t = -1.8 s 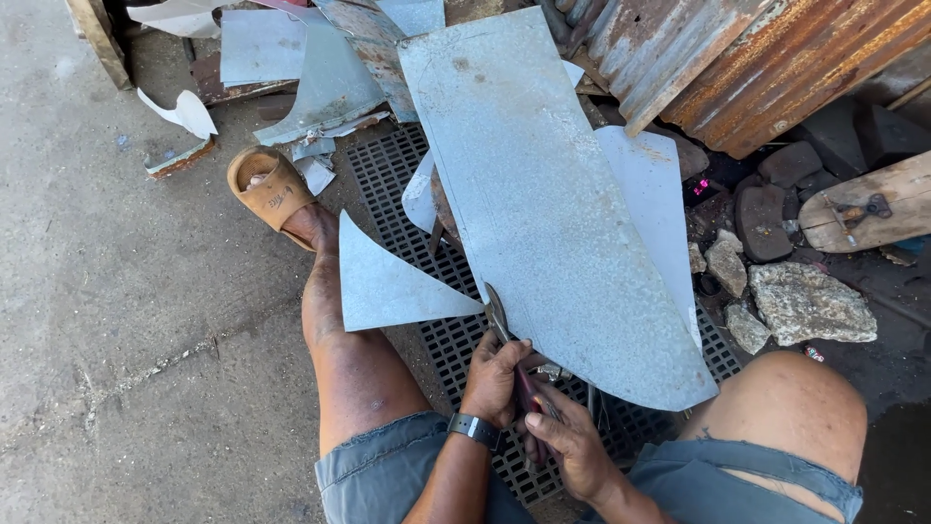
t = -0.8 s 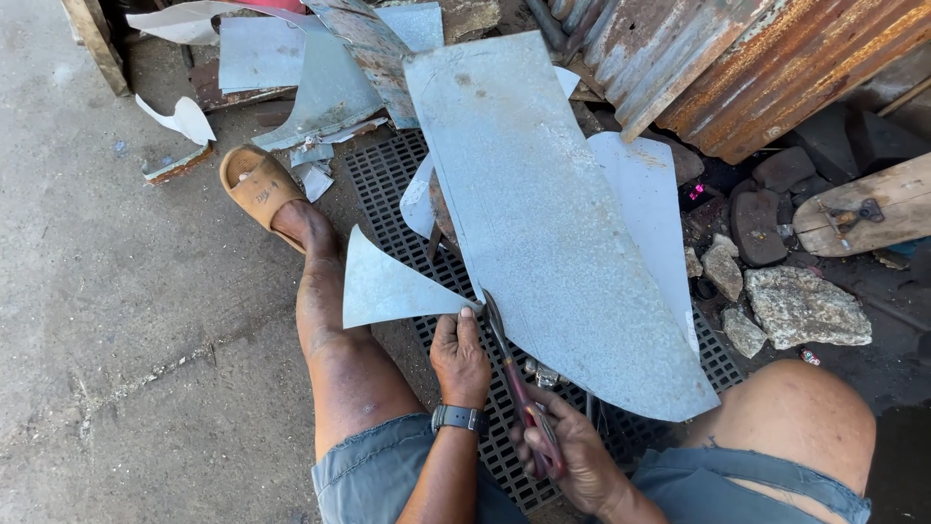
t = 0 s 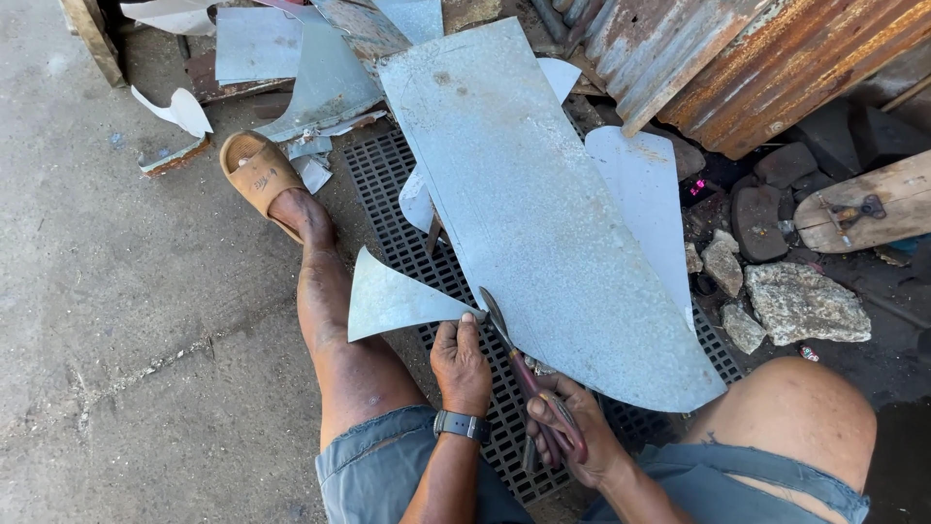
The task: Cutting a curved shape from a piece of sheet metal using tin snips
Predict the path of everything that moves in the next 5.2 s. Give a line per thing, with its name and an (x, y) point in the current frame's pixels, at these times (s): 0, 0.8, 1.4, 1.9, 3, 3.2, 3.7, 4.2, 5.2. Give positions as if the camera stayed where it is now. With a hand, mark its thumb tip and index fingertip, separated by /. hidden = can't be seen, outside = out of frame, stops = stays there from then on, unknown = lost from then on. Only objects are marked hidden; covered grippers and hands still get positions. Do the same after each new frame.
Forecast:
tin snips with red handles: (525, 376) (503, 384) (523, 374) (519, 375) (524, 373) (525, 375) (522, 378) (510, 376) (513, 394)
large galvanized metal sheet with curved edge: (529, 218) (526, 229) (551, 245) (542, 233) (530, 234) (530, 234) (530, 234) (530, 234) (537, 247)
left hand: (466, 320)/(476, 342) (452, 315)/(468, 302) (462, 311)/(477, 298) (465, 313)/(476, 297) (535, 354)/(523, 349) (536, 356)/(525, 345) (526, 356)/(519, 350) (507, 347)/(501, 339) (454, 309)/(469, 306)
right hand: (534, 400)/(528, 384) (512, 410)/(504, 405) (537, 384)/(518, 397) (519, 400)/(512, 373) (529, 390)/(509, 384) (529, 388)/(507, 387) (523, 396)/(512, 381) (522, 384)/(485, 381) (533, 416)/(502, 415)

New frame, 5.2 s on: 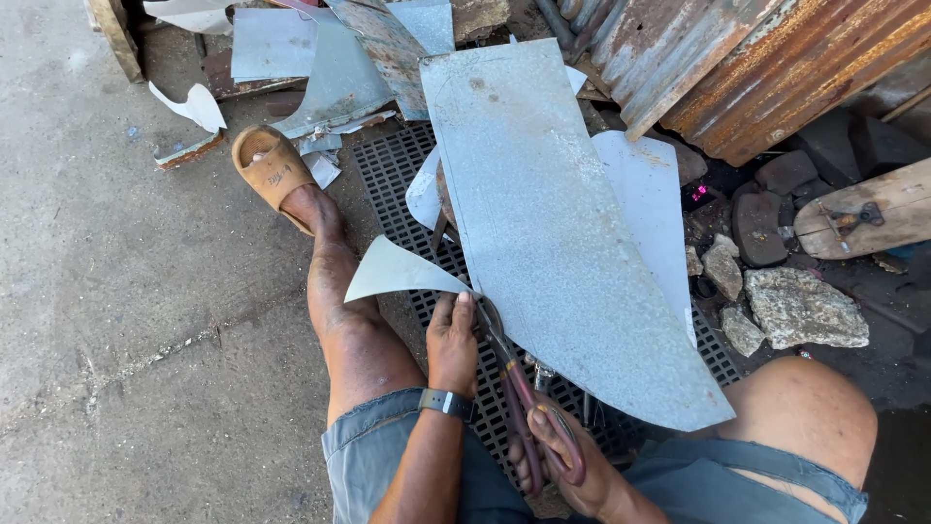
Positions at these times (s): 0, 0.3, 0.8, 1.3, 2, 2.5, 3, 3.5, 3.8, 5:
tin snips with red handles: (518, 383) (526, 423) (590, 408) (723, 366) (685, 364) (693, 357) (720, 259) (713, 227) (693, 218) (713, 305)
large galvanized metal sheet with curved edge: (547, 233) (553, 231) (554, 236) (535, 226) (490, 185) (491, 157) (474, 133) (474, 133) (474, 133) (435, 139)
left hand: (462, 298)/(476, 296) (449, 265)/(462, 259) (513, 325)/(486, 327) (453, 295)/(437, 286) (365, 159)/(343, 122) (574, 261)/(593, 224) (596, 357)/(620, 321) (626, 376)/(639, 342) (622, 382)/(632, 348) (572, 258)/(558, 221)
right hand: (537, 404)/(506, 404) (547, 435)/(521, 430) (650, 458)/(575, 411) (793, 402)/(698, 367) (716, 371)/(661, 348) (726, 379)/(678, 357) (723, 241)/(732, 225) (735, 212)/(734, 200) (714, 177)/(712, 195) (751, 331)/(724, 317)

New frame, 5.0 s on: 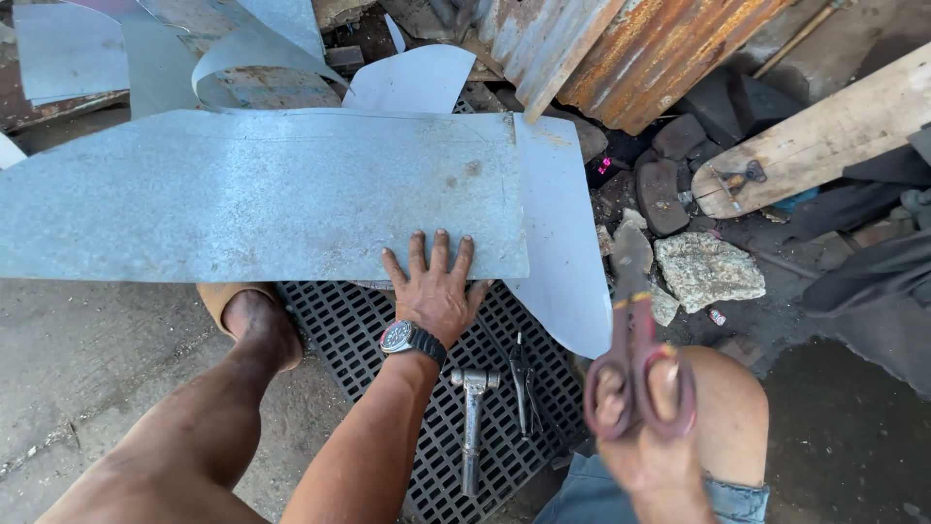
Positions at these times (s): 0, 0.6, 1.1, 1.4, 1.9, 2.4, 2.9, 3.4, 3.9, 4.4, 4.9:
tin snips with red handles: (634, 338) (526, 381) (524, 365) (522, 358) (521, 354) (523, 352) (521, 351) (521, 351) (522, 353) (523, 342) (527, 342)
left hand: (485, 281)/(465, 240) (496, 282)/(465, 234) (503, 288)/(468, 236) (503, 284)/(467, 236) (504, 282)/(467, 236) (504, 281)/(468, 235) (506, 281)/(469, 236) (506, 282)/(469, 236) (505, 279)/(469, 234) (476, 272)/(470, 230) (478, 271)/(468, 230)
right hand: (676, 369)/(646, 347) (541, 431)/(512, 409) (527, 409)/(516, 373) (522, 405)/(516, 364) (521, 400)/(516, 361) (525, 395)/(514, 359) (522, 396)/(515, 357) (524, 395)/(517, 357) (525, 390)/(523, 360) (515, 374)/(510, 380) (514, 374)/(511, 357)

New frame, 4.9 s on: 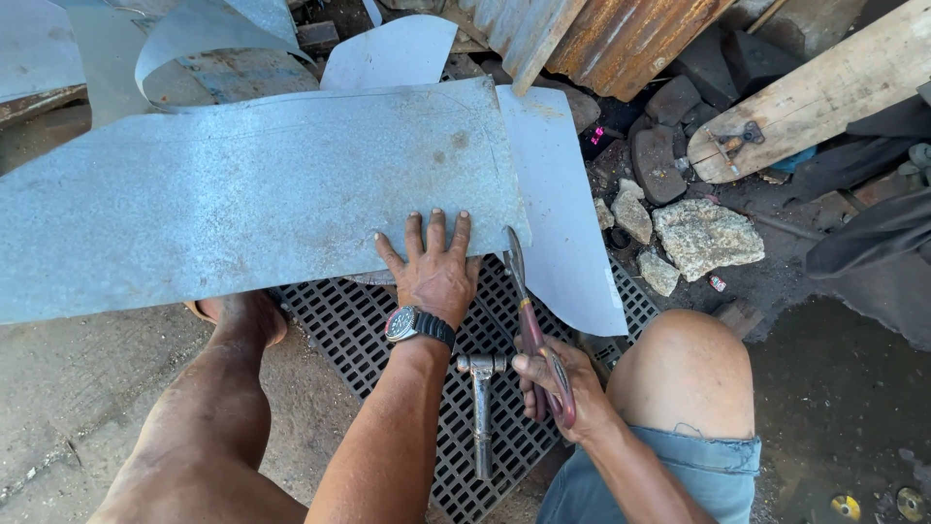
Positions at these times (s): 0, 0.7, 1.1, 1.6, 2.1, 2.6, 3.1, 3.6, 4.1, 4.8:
tin snips with red handles: (531, 327) (530, 321) (530, 323) (529, 318) (526, 319) (540, 335) (547, 341) (543, 330) stops
large galvanized metal sheet with curved edge: (258, 196) (262, 202) (263, 204) (262, 202) (269, 203) (269, 203) (287, 208) (291, 208) (290, 213) (283, 212)
left hand: (476, 258)/(462, 215) (477, 259)/(464, 220) (479, 260)/(465, 220) (481, 265)/(463, 226) (552, 361)/(516, 326) (514, 337)/(495, 332) (490, 276)/(498, 228) stops
right hand: (521, 362)/(516, 343) (518, 351)/(512, 336) (519, 351)/(514, 333) (518, 347)/(518, 333) (516, 350)/(511, 340) (529, 370)/(525, 350) (538, 372)/(532, 350) (528, 359)/(537, 336) (587, 339)/(539, 336) (549, 368)/(533, 347)

